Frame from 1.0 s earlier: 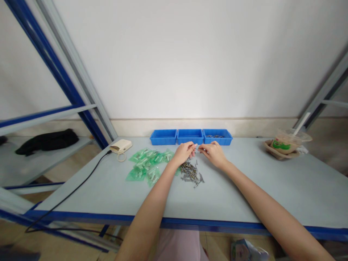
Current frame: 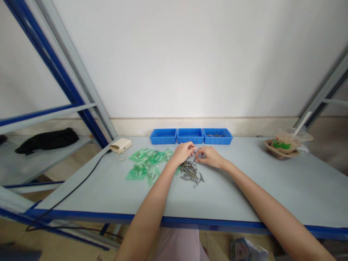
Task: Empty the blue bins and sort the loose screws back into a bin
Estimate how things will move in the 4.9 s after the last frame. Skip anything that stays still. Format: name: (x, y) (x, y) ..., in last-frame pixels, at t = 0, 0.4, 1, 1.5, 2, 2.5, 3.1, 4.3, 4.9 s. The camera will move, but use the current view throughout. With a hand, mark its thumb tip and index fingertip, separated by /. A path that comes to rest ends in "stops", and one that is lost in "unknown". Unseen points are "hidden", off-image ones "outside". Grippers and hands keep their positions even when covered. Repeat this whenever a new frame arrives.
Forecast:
metal screw: (195, 148) (195, 148) (197, 147) (198, 147) (197, 147) (198, 147) (197, 146) (197, 146) (210, 135)
left hand: (196, 148)/(195, 151) (196, 149)/(195, 151) (197, 147)/(196, 152) (198, 147)/(196, 152) (197, 148)/(197, 151) (198, 147)/(197, 150) (197, 145)/(195, 152) (198, 146)/(196, 152) (185, 149)/(184, 147)
right hand: (196, 161)/(196, 160) (196, 159)/(197, 159) (198, 150)/(198, 148) (198, 150)/(198, 150) (199, 149)/(199, 150) (200, 148)/(200, 150) (199, 149)/(198, 147) (199, 148)/(199, 146) (214, 128)/(215, 128)

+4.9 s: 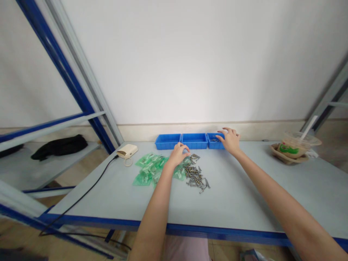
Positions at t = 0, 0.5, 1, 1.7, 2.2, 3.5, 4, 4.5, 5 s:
left hand: (189, 154)/(189, 152) (192, 154)/(191, 154) (198, 156)/(196, 157) (202, 155)/(203, 155) (202, 153)/(201, 158) stops
right hand: (218, 133)/(219, 133) (195, 162)/(195, 162) (201, 156)/(202, 159) (206, 151)/(206, 154) (205, 154)/(204, 154) stops

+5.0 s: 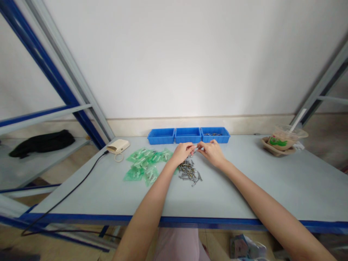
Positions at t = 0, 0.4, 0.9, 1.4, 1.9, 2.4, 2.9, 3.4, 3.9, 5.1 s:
metal screw: (196, 147) (196, 147) (195, 146) (196, 147) (211, 134) hidden hidden hidden hidden hidden
left hand: (196, 147)/(194, 153) (195, 147)/(194, 152) (195, 146)/(194, 152) (196, 145)/(194, 153) (190, 157)/(189, 157) (195, 154)/(195, 155) (195, 151)/(195, 152) (195, 149)/(195, 151) (195, 150)/(195, 151) (198, 148)/(195, 155)
right hand: (197, 149)/(198, 148) (198, 149)/(197, 148) (198, 148)/(198, 148) (199, 148)/(199, 149) (215, 129)/(215, 130) (197, 152)/(195, 152) (199, 150)/(200, 151) stops

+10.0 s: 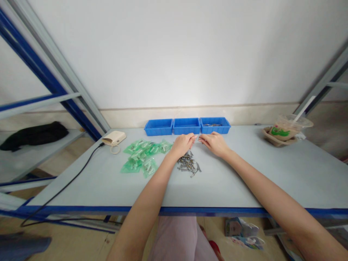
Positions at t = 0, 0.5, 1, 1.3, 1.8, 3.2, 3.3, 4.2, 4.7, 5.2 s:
metal screw: (198, 136) (211, 125) hidden hidden hidden hidden hidden hidden hidden hidden
metal screw: hidden hidden hidden (186, 145) (195, 138) stops
left hand: (196, 137)/(194, 145) (192, 138)/(188, 143) (186, 132)/(184, 140) (186, 134)/(184, 140) (192, 140)/(192, 140) (192, 138)/(192, 143) stops
right hand: (199, 140)/(200, 140) (215, 121)/(215, 124) (185, 146)/(184, 143) (186, 148)/(185, 149) (198, 137)/(195, 138) (196, 140)/(197, 140) (196, 141)/(198, 141) stops

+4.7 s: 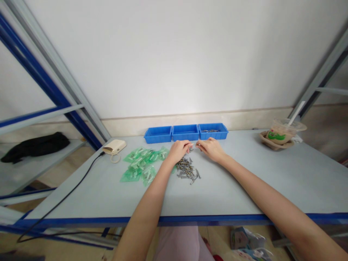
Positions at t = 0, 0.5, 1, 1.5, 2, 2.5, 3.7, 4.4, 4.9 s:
metal screw: (194, 144) (195, 144) (195, 144) (195, 144) (195, 144) (194, 144) (194, 144) (203, 128) hidden
left hand: (191, 144)/(192, 150) (193, 144)/(192, 149) (193, 144)/(193, 148) (194, 144)/(193, 146) (193, 145)/(193, 147) (193, 145)/(192, 149) (193, 143)/(190, 150) (184, 135)/(184, 146) (182, 136)/(181, 147)
right hand: (196, 147)/(197, 146) (197, 146)/(198, 148) (197, 146)/(199, 148) (197, 145)/(198, 147) (197, 146)/(198, 147) (196, 147)/(198, 146) (197, 146)/(197, 146) (204, 129)/(205, 131) (181, 165)/(182, 162)

